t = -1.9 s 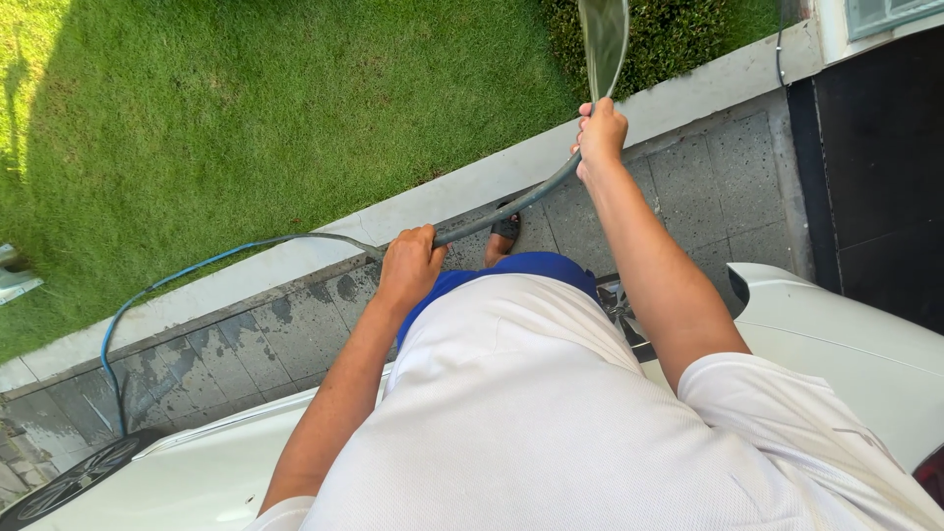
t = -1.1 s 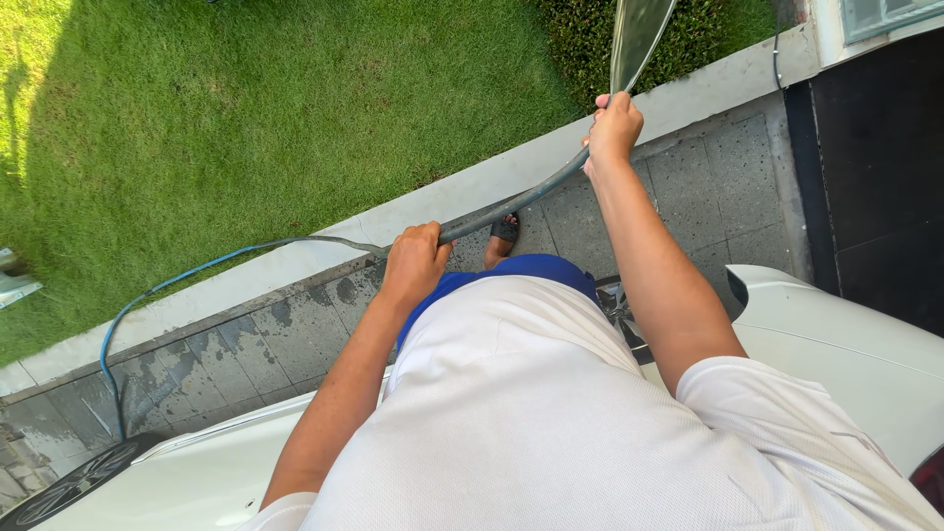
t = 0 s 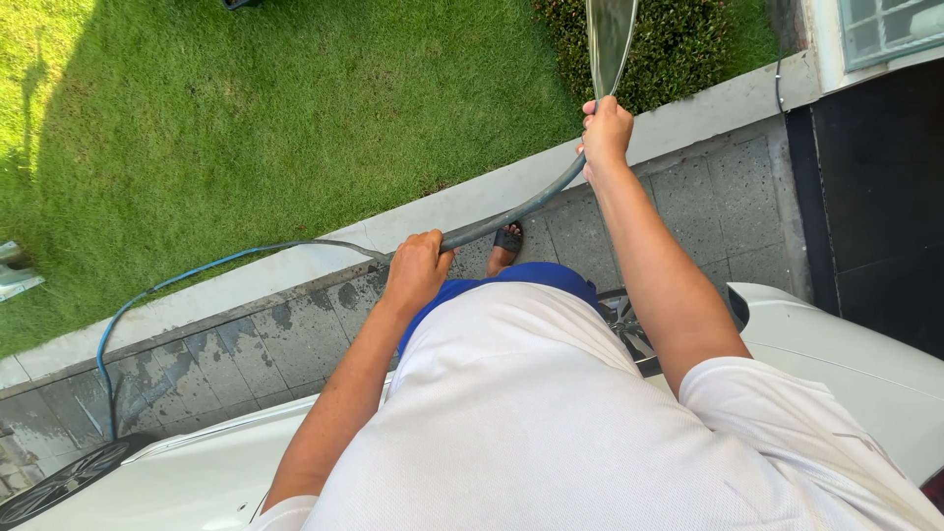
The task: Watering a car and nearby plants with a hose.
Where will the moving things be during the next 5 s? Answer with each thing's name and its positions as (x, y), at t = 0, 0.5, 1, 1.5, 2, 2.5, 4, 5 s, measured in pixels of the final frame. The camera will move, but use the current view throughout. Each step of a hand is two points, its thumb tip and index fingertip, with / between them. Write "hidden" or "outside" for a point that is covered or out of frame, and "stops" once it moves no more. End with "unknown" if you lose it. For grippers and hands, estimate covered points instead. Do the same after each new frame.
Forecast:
grey and blue garden hose: (513, 214) (511, 208) (510, 202) (508, 195) (506, 190) (504, 209) (475, 202) (463, 154)
left hand: (454, 251)/(440, 254) (454, 246)/(438, 252) (455, 243)/(439, 250) (455, 240)/(438, 248) (454, 241)/(437, 251) (453, 253)/(439, 257) (436, 255)/(426, 265) (437, 220)/(423, 239)
right hand: (606, 100)/(590, 109) (604, 84)/(589, 92) (605, 72)/(589, 79) (600, 54)/(583, 63) (586, 42)/(570, 53) (577, 70)/(563, 84) (517, 33)/(507, 45) outside

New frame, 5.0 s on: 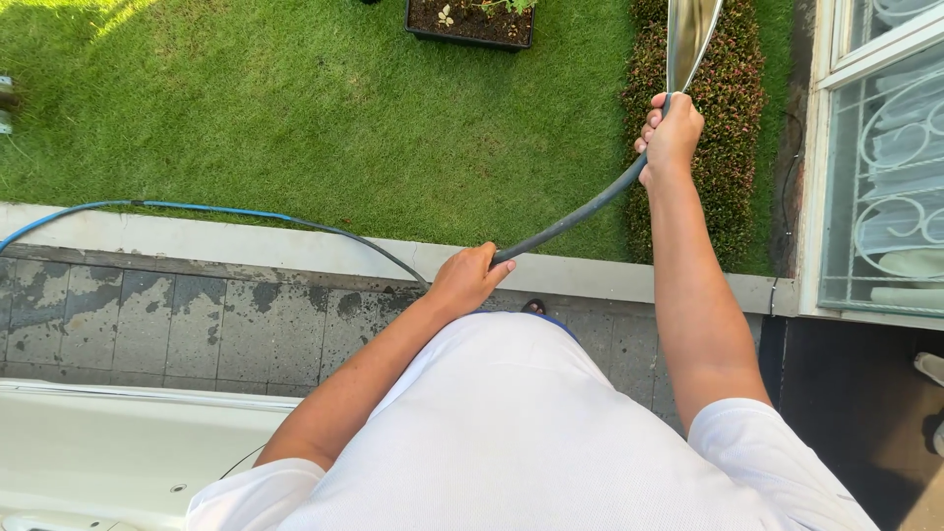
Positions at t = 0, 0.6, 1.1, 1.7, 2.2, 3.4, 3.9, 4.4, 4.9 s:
grey and blue garden hose: (558, 229) (557, 232) (553, 231) (536, 222) (521, 255) (520, 308) (518, 312) (518, 317) (510, 310)
left hand: (512, 264)/(485, 273) (510, 268)/(485, 275) (506, 267)/(480, 275) (494, 263)/(466, 273) (478, 291)/(452, 299) (476, 329)/(450, 329) (477, 331)/(451, 331) (476, 335)/(450, 333) (466, 335)/(442, 332)
right hand: (675, 97)/(657, 103) (666, 110)/(649, 116) (656, 105)/(640, 112) (625, 86)/(610, 94) (598, 146)/(585, 152) (601, 231)/(589, 237) (603, 246)/(590, 251) (598, 255)/(585, 261) (585, 230)/(575, 235)

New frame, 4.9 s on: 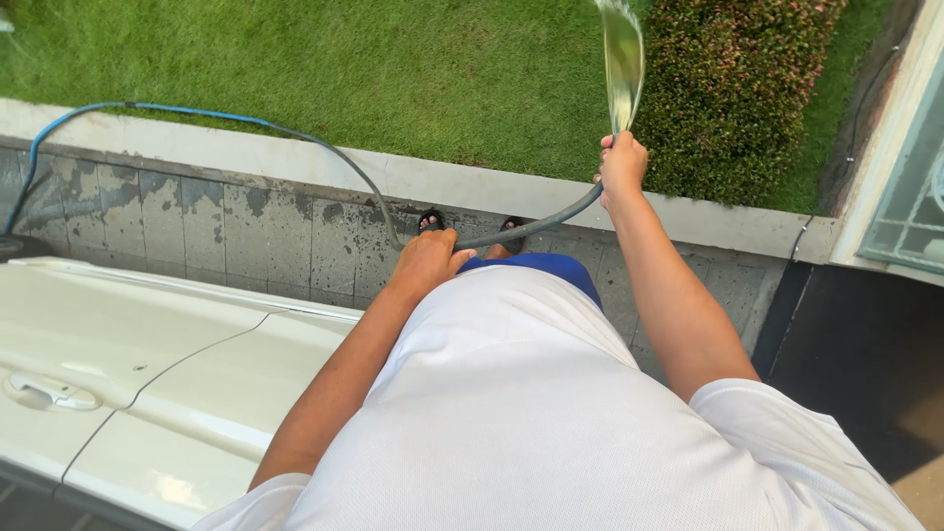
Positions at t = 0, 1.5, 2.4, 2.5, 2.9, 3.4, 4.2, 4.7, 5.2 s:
grey and blue garden hose: (525, 229) (511, 217) (517, 226) (517, 225) (514, 221) (511, 217) (501, 197) (489, 186) (490, 191)
left hand: (474, 254)/(449, 250) (459, 243)/(434, 229) (465, 246)/(440, 238) (465, 246)/(440, 238) (463, 243)/(439, 234) (460, 242)/(436, 238) (452, 235)/(431, 230) stops
right hand: (618, 136)/(606, 143) (599, 114)/(588, 121) (600, 153)/(588, 164) (604, 149)/(590, 160) (601, 139)/(588, 150) (566, 117)/(558, 131) (500, 67)/(500, 85) (463, 41)/(466, 63) (456, 60)/(464, 80)

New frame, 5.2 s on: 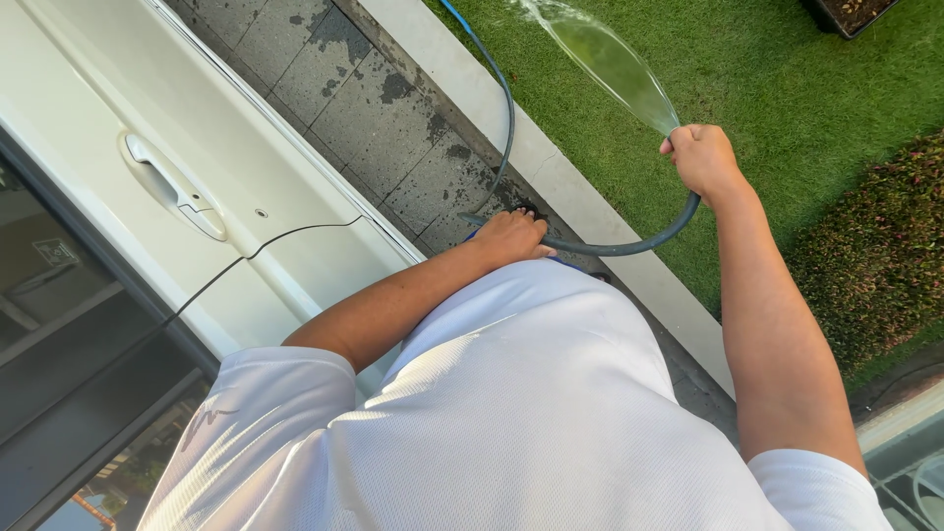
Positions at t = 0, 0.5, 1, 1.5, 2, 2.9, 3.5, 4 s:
grey and blue garden hose: (611, 251) (607, 259) (603, 267) (576, 296) (526, 325) (485, 331) (509, 306) (571, 216)
left hand: (551, 255)/(531, 234) (548, 258)/(527, 238) (545, 263)/(526, 241) (524, 285)/(510, 261) (482, 302)/(475, 273) (453, 290)/(459, 262) (475, 262)/(481, 240) (507, 183)/(486, 158)
right hand: (676, 136)/(666, 154) (675, 167)/(667, 187) (675, 185)/(665, 204) (659, 244)/(648, 259) (617, 306)/(601, 316) (578, 348)/(559, 353) (606, 329)/(590, 326) (706, 203)/(692, 197)

